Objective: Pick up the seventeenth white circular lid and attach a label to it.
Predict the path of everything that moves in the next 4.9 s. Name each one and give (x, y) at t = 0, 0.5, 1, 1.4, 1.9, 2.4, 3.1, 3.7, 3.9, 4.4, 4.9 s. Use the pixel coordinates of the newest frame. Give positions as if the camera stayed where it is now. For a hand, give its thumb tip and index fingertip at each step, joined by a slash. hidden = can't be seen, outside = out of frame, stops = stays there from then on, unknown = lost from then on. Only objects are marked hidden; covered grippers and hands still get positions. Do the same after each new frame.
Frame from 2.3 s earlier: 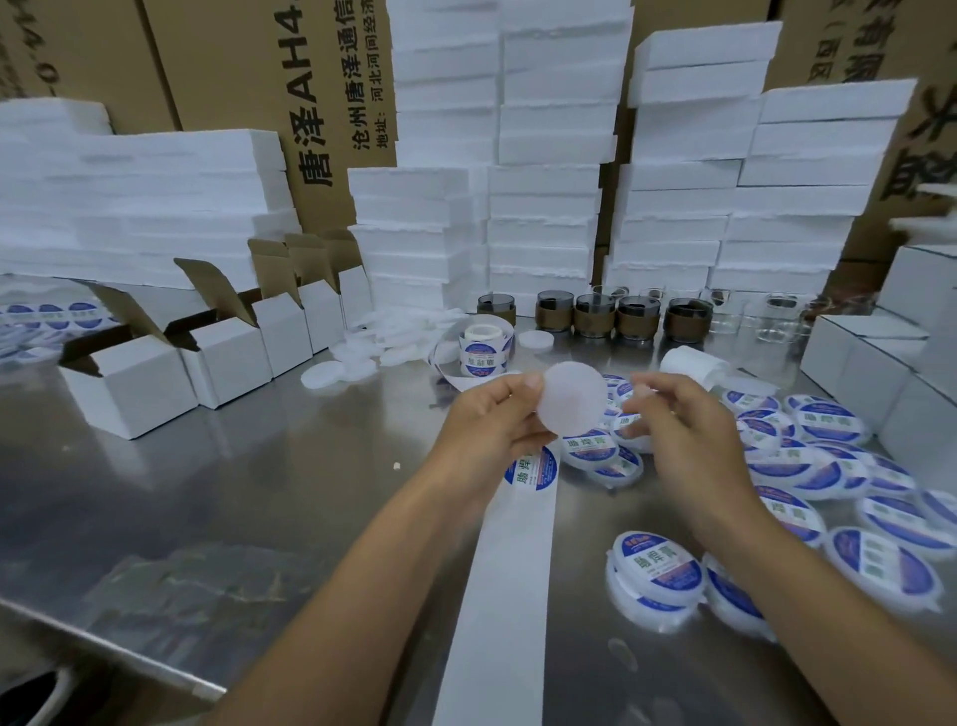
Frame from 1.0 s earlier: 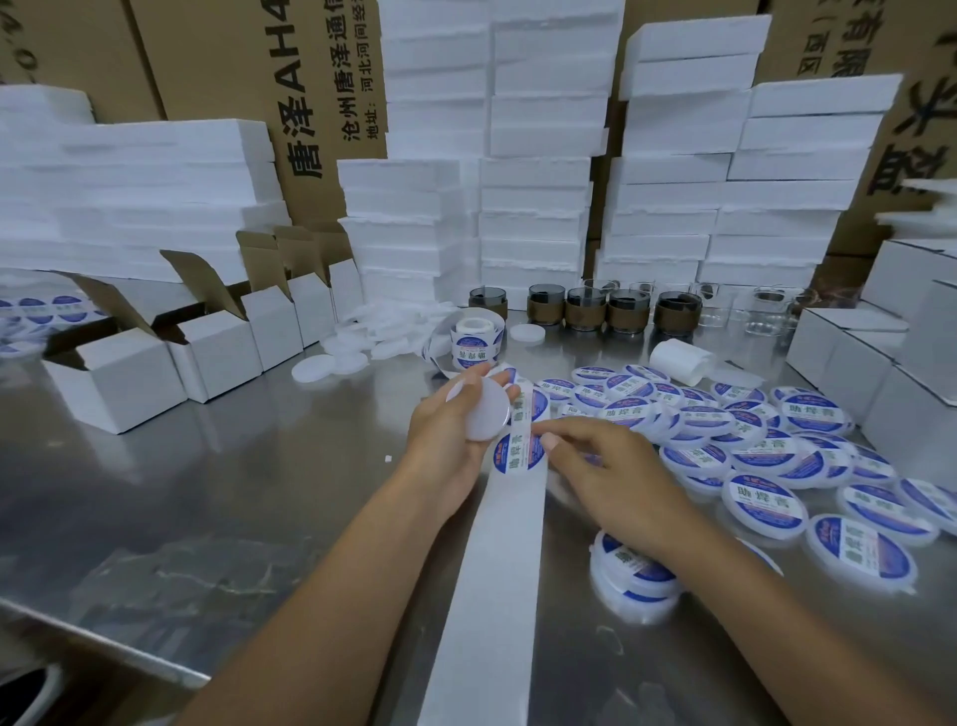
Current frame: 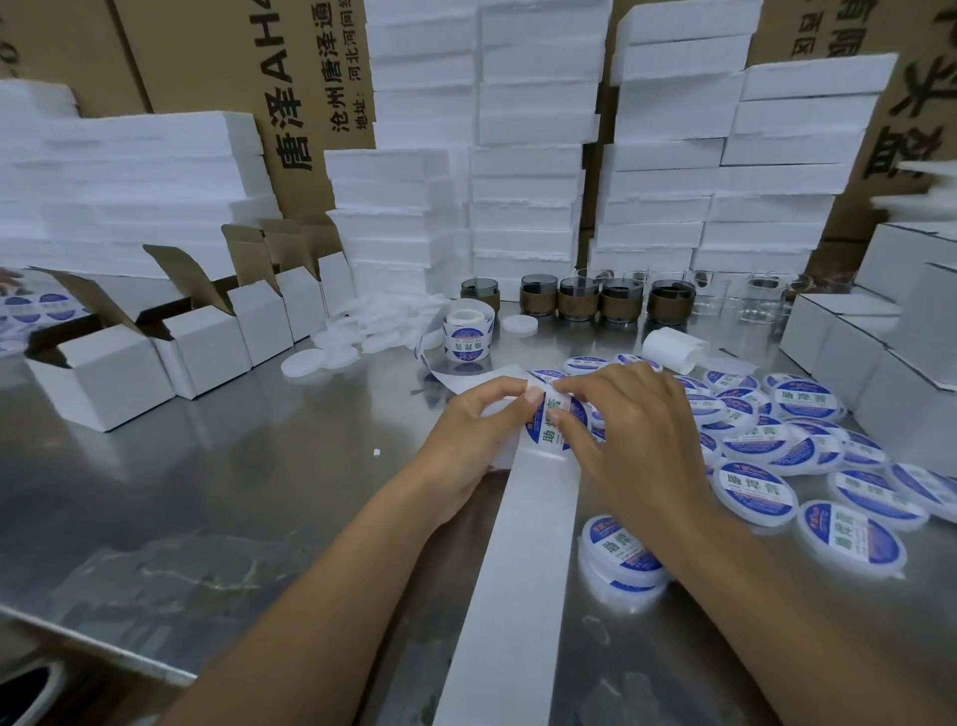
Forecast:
white circular lid: (499, 424) (484, 414) (467, 396) (498, 400) (523, 413) (525, 415) (532, 418) (538, 425) (539, 427) (534, 418) (550, 396)
round blue and white label: (552, 421) (534, 436) (580, 367) (574, 350) (523, 413) (525, 416) (532, 419) (538, 425) (540, 427) (534, 419) (550, 397)
label roll with long white backing strip: (538, 482) (528, 482) (516, 462) (509, 500) stops
left hand: (543, 388)/(555, 399) (522, 381)/(524, 393) (502, 363)/(497, 376) (474, 331)/(519, 354) (490, 346)/(546, 378) (492, 348)/(550, 378) (522, 356)/(561, 380) (554, 411)/(578, 380) (553, 391)/(581, 382) (538, 376)/(569, 366) (552, 392)/(567, 384)
right hand: (557, 418)/(565, 386) (554, 425)/(547, 416) (597, 381)/(594, 380) (590, 361)/(597, 357) (525, 410)/(544, 411) (531, 411)/(547, 416) (534, 413)/(549, 420) (541, 410)/(564, 419) (522, 429)/(562, 425) (539, 404)/(540, 417) (564, 383)/(557, 410)

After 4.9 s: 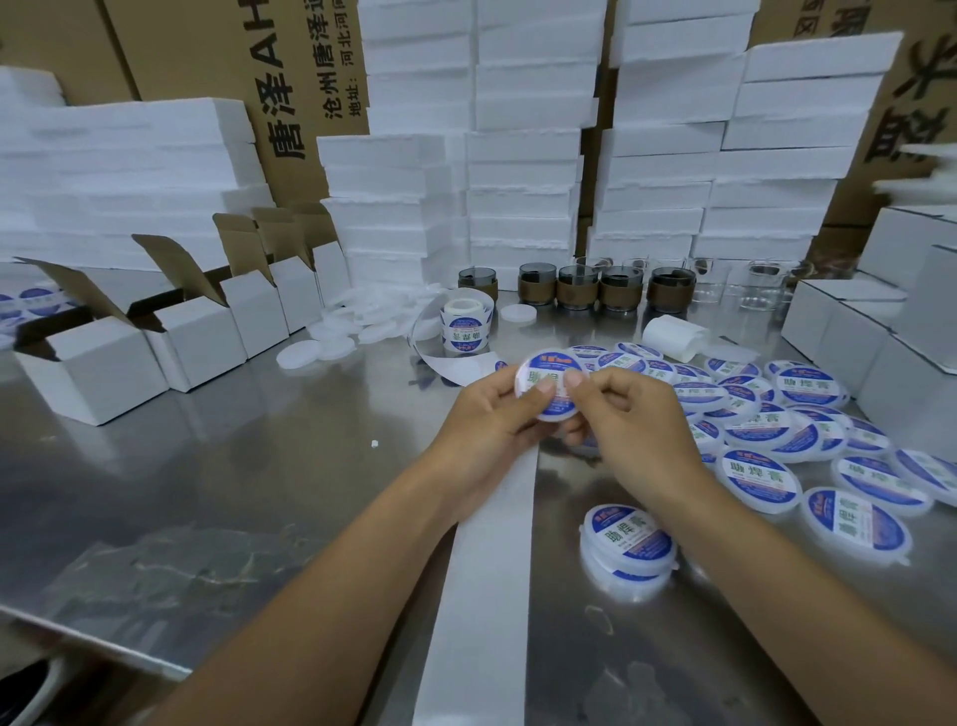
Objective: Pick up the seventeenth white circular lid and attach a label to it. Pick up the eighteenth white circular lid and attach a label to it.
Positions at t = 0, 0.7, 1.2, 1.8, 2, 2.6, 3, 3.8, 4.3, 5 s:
white circular lid: (550, 385) (544, 388) (548, 380) (604, 363) (667, 376) hidden hidden hidden hidden hidden
white circular lid: (299, 355) (299, 355) (299, 355) (299, 355) (299, 355) (310, 344) (304, 348) (450, 363) (470, 382) (474, 389)
round blue and white label: (550, 385) (544, 388) (548, 380) (604, 360) (667, 373) hidden hidden hidden hidden hidden
round blue and white label: hidden hidden hidden hidden (510, 403) (510, 403) (510, 403) (510, 403) (510, 403) (531, 391)
label roll with long white backing strip: (505, 491) (505, 491) (505, 491) (505, 491) (505, 491) (505, 491) (505, 491) (505, 491) (502, 446) (520, 438)
left hand: (552, 381)/(567, 372) (564, 405)/(562, 383) (536, 370)/(551, 377) (516, 356)/(524, 360) (482, 349)/(490, 345) (328, 333)/(318, 327) (313, 348)/(285, 332) (455, 355)/(459, 336) (471, 374)/(479, 358) (479, 380)/(489, 355)
right hand: (565, 371)/(557, 399) (568, 387)/(563, 376) (555, 390)/(563, 353) (625, 357)/(625, 338) (688, 364)/(707, 344) (639, 375)/(651, 366) (640, 391)/(649, 386) (604, 384)/(601, 380) (547, 388)/(546, 370) (556, 381)/(556, 353)

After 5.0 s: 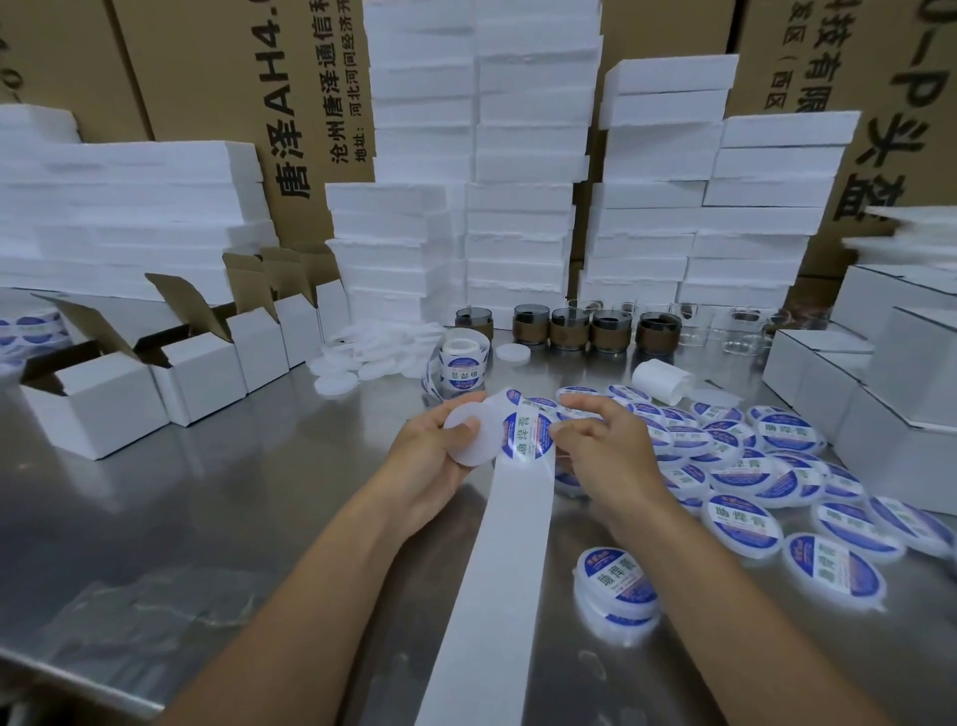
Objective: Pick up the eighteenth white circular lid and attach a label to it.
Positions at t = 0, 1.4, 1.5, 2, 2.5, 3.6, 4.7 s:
white circular lid: (473, 433) (481, 461) (480, 461) (459, 441) (449, 413) (493, 436) (499, 442)
round blue and white label: (526, 434) (527, 442) (525, 444) (508, 453) (532, 380) (494, 433) (500, 440)
round blue and white label: (513, 397) hidden hidden (499, 404) (494, 419) hidden hidden
label roll with long white backing strip: (519, 486) (511, 507) (512, 507) (499, 502) (494, 514) stops
left hand: (477, 422)/(487, 397) (509, 419)/(527, 424) (508, 417)/(525, 425) (493, 407)/(495, 419) (432, 367)/(450, 374) (465, 373)/(515, 394) (478, 384)/(521, 398)
right hand: (550, 425)/(550, 398) (528, 427)/(525, 412) (528, 429)/(524, 418) (527, 433)/(523, 439) (560, 399)/(557, 388) (497, 420)/(515, 422) (506, 431)/(518, 429)

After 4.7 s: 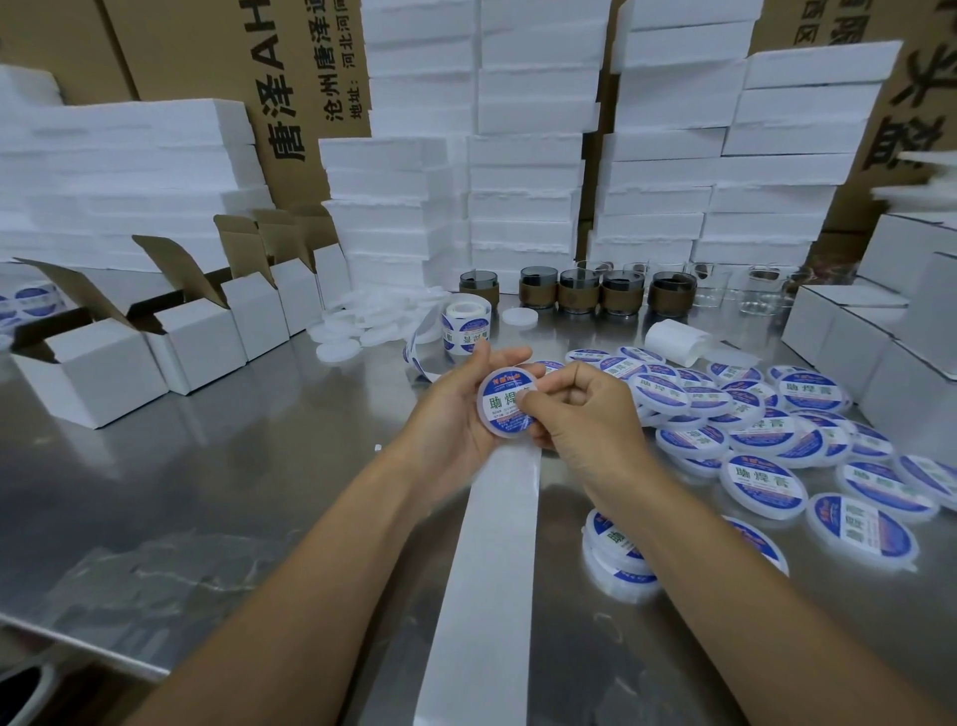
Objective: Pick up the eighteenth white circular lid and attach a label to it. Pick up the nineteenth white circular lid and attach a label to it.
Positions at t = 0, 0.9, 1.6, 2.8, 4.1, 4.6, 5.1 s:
white circular lid: (508, 401) (516, 404) (531, 383) (520, 365) hidden hidden hidden
white circular lid: (338, 350) (338, 350) (338, 350) (338, 350) (339, 338) (367, 360) (371, 363)
round blue and white label: (508, 401) (516, 404) (531, 383) (520, 365) hidden hidden hidden
left hand: (484, 343)/(531, 357) (522, 382)/(542, 357) (528, 388)/(531, 366) (506, 352)/(523, 347) (360, 342)/(351, 331) (366, 344)/(361, 364) (395, 369)/(365, 339)
right hand: (515, 392)/(527, 389) (529, 367)/(561, 399) (547, 351)/(546, 372) (540, 361)/(533, 340) (589, 349)/(594, 391) (569, 362)/(585, 403) (570, 370)/(589, 411)

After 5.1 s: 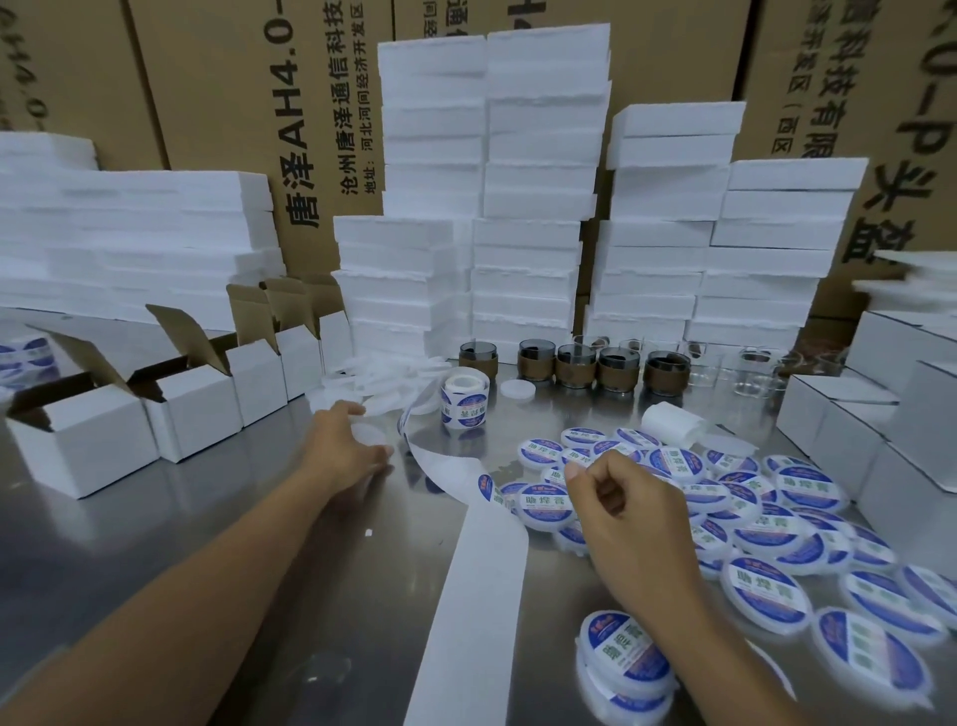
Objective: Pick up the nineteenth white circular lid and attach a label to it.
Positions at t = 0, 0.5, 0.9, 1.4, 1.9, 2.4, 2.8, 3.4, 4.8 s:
white circular lid: (368, 437) (430, 468) (417, 486) (396, 480) (456, 512) (451, 504) (442, 492) (454, 504) (470, 544)
round blue and white label: (487, 488) (487, 488) hidden hidden hidden (504, 486) (495, 481) (507, 478) (519, 510)
label roll with long white backing strip: (490, 546) (487, 556) (527, 613) (607, 562) (580, 572) (519, 563) (496, 557) (526, 555) (516, 590)
left hand: (392, 444)/(363, 410) (427, 427)/(448, 418) (422, 440)/(437, 432) (405, 436)/(408, 426) (487, 448)/(489, 439) (492, 450)/(485, 457) (482, 438)/(474, 460) (482, 441)/(486, 467) (521, 467)/(541, 486)
right hand: (567, 465)/(586, 509) (492, 504)/(474, 470) (493, 526)/(509, 519) (575, 491)/(584, 460) (537, 531)/(527, 484) (533, 444)/(474, 490) (452, 684)/(426, 671) (629, 600)/(625, 605) (529, 502)/(528, 480)

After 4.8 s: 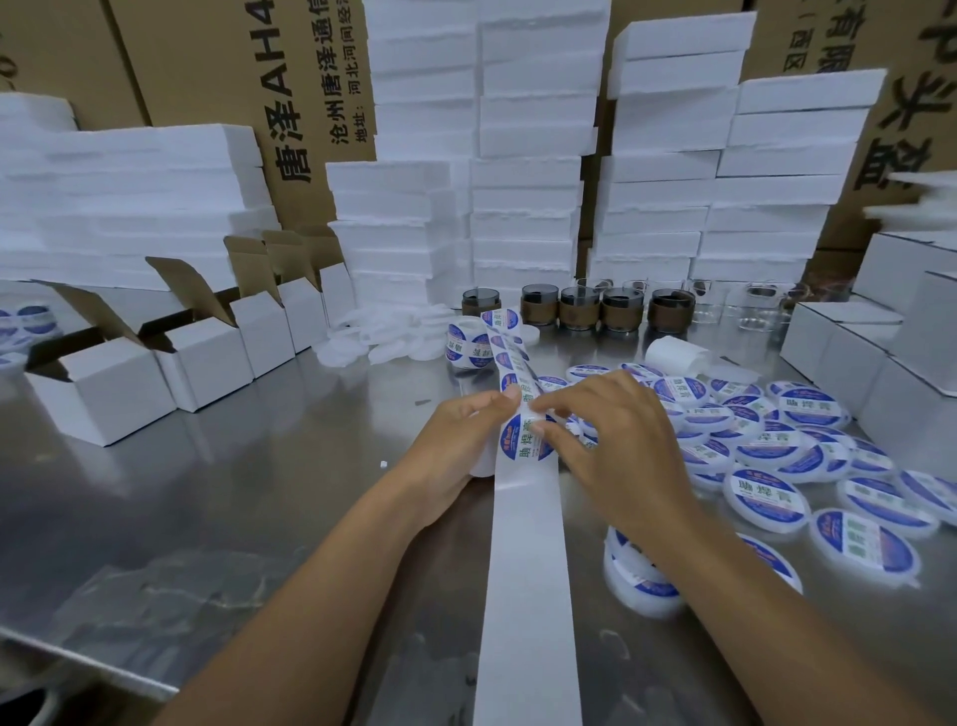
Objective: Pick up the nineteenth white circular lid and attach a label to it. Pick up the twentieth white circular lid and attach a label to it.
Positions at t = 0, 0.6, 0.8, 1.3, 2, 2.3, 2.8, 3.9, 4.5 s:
white circular lid: (481, 454) (461, 411) (458, 412) (476, 405) (506, 417) (508, 419) (509, 422) (515, 420) (532, 402)
round blue and white label: (526, 436) (521, 440) (552, 403) (560, 351) (506, 417) (508, 419) (509, 422) (515, 420) (532, 402)
label roll with long white backing strip: (526, 491) (523, 487) (517, 473) (484, 515) stops
left hand: (527, 391)/(547, 410) (510, 388)/(500, 408) (504, 395)/(488, 408) (449, 333)/(495, 362) (455, 346)/(531, 378) (458, 348)/(531, 387) (464, 349)/(533, 388) (530, 396)/(545, 391) (534, 392)/(553, 409)
right hand: (536, 425)/(535, 405) (541, 425)/(533, 422) (573, 386)/(569, 396) (579, 358)/(580, 351) (512, 409)/(523, 408) (512, 410)/(523, 410) (517, 414)/(525, 415) (524, 406)/(547, 408) (553, 380)/(546, 409)

